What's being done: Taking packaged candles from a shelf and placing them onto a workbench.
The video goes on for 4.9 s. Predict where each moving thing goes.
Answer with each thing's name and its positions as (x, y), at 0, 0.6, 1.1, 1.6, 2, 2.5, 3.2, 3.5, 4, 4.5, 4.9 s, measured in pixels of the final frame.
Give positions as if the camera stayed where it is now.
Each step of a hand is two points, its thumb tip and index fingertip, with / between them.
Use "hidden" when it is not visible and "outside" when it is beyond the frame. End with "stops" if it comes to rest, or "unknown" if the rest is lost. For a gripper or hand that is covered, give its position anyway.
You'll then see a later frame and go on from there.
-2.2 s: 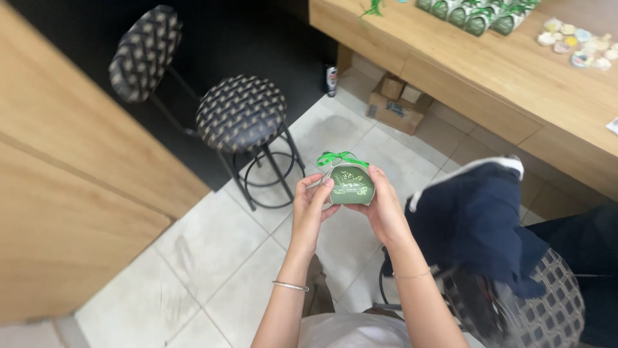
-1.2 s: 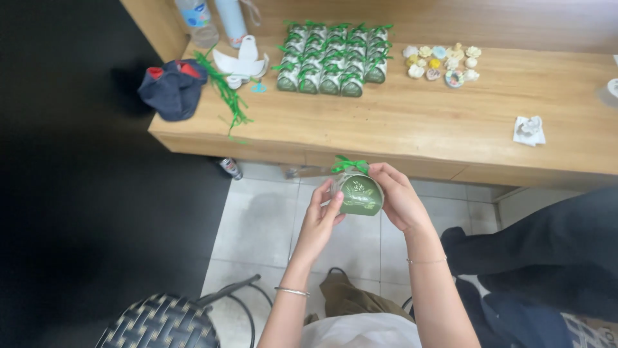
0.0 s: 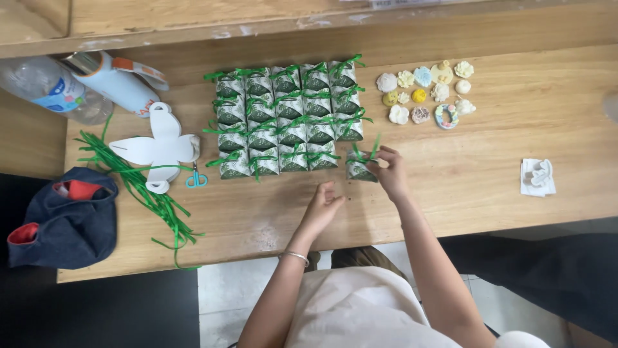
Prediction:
green leaf-print candle box with ribbon: (362, 165) (356, 160) (352, 160) (343, 166) (343, 166) hidden hidden hidden hidden hidden hidden
left hand: (343, 198)/(332, 183) (358, 174)/(347, 165) (352, 176)/(343, 167) (288, 215)/(286, 206) outside outside outside outside outside outside outside
right hand: (367, 165)/(366, 156) (361, 154)/(359, 144) (359, 158)/(361, 142) (345, 158)/(341, 145) (227, 276)/(217, 274) outside outside outside outside outside outside

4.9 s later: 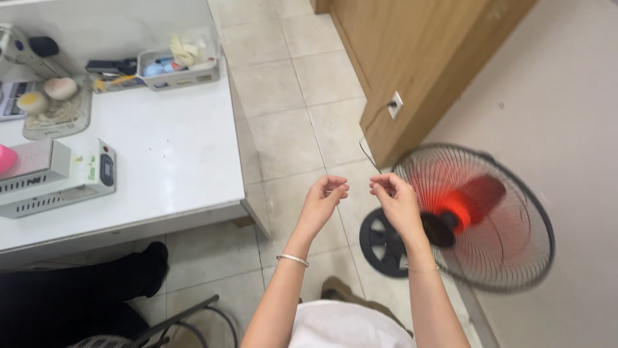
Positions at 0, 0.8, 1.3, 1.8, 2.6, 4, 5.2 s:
left hand: (343, 187)/(345, 182) (300, 32)/(300, 32) outside outside outside outside outside
right hand: (375, 186)/(372, 182) (332, 31)/(330, 25) outside outside outside outside outside

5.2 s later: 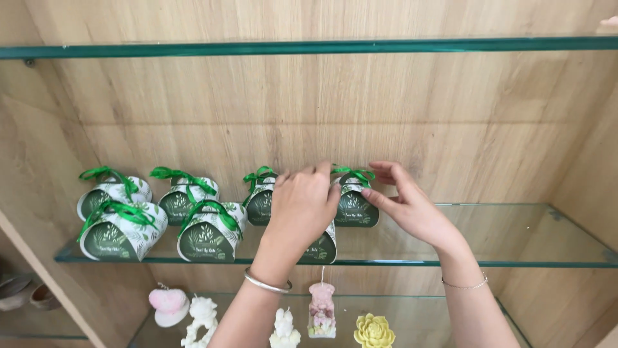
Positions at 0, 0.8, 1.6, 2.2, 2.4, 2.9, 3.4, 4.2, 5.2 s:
green leaf-print candle box with ribbon: (354, 202) (362, 201) (440, 258) outside outside outside hidden outside hidden
left hand: (336, 185)/(325, 175) (349, 202)/(344, 188) (421, 234)/(400, 227) outside outside outside outside outside unknown
right hand: (367, 191)/(371, 165) (376, 200)/(368, 178) (480, 250)/(468, 228) outside outside unknown

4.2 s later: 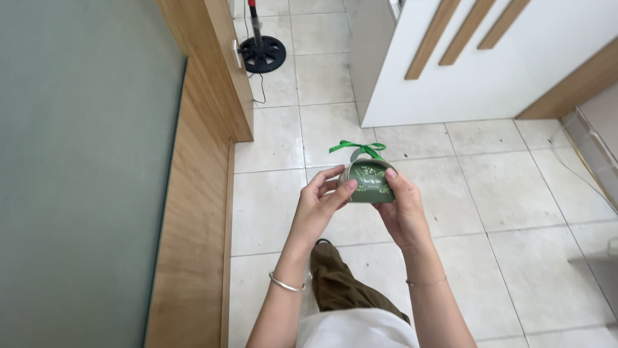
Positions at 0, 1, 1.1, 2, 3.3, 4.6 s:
green leaf-print candle box with ribbon: (367, 180) outside outside outside outside outside
left hand: (352, 183)/(346, 168) outside outside outside outside outside
right hand: (392, 171)/(372, 164) outside outside outside outside outside

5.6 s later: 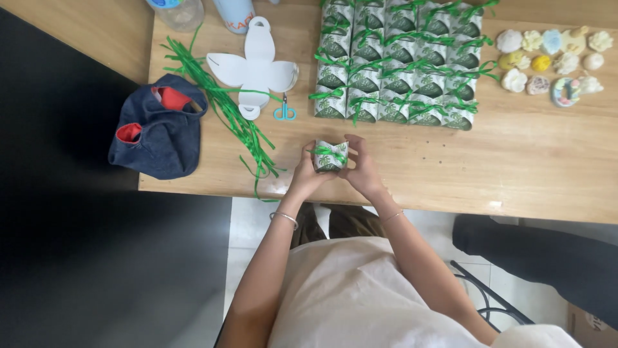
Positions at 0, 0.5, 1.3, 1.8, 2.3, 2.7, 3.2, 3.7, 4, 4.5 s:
green leaf-print candle box with ribbon: (330, 156) (334, 142) (334, 137) (334, 164) (334, 164) (334, 164) hidden hidden hidden hidden
left hand: (338, 174)/(316, 141) (342, 157)/(320, 126) (335, 152)/(321, 123) (298, 184)/(282, 168) (206, 284)/(200, 274) outside outside outside outside outside
right hand: (338, 175)/(344, 140) (339, 160)/(351, 129) (336, 152)/(350, 127) (344, 169)/(345, 152) (260, 226)/(249, 218) outside outside outside outside outside

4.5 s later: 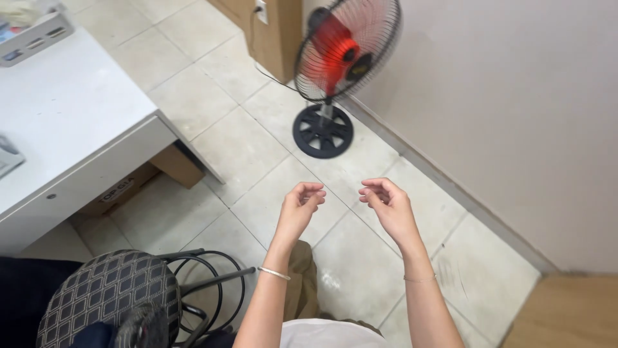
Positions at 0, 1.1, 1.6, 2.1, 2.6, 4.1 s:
left hand: (318, 196)/(321, 187) (64, 7)/(65, 8) outside outside outside outside
right hand: (367, 191)/(364, 184) outside outside outside outside outside

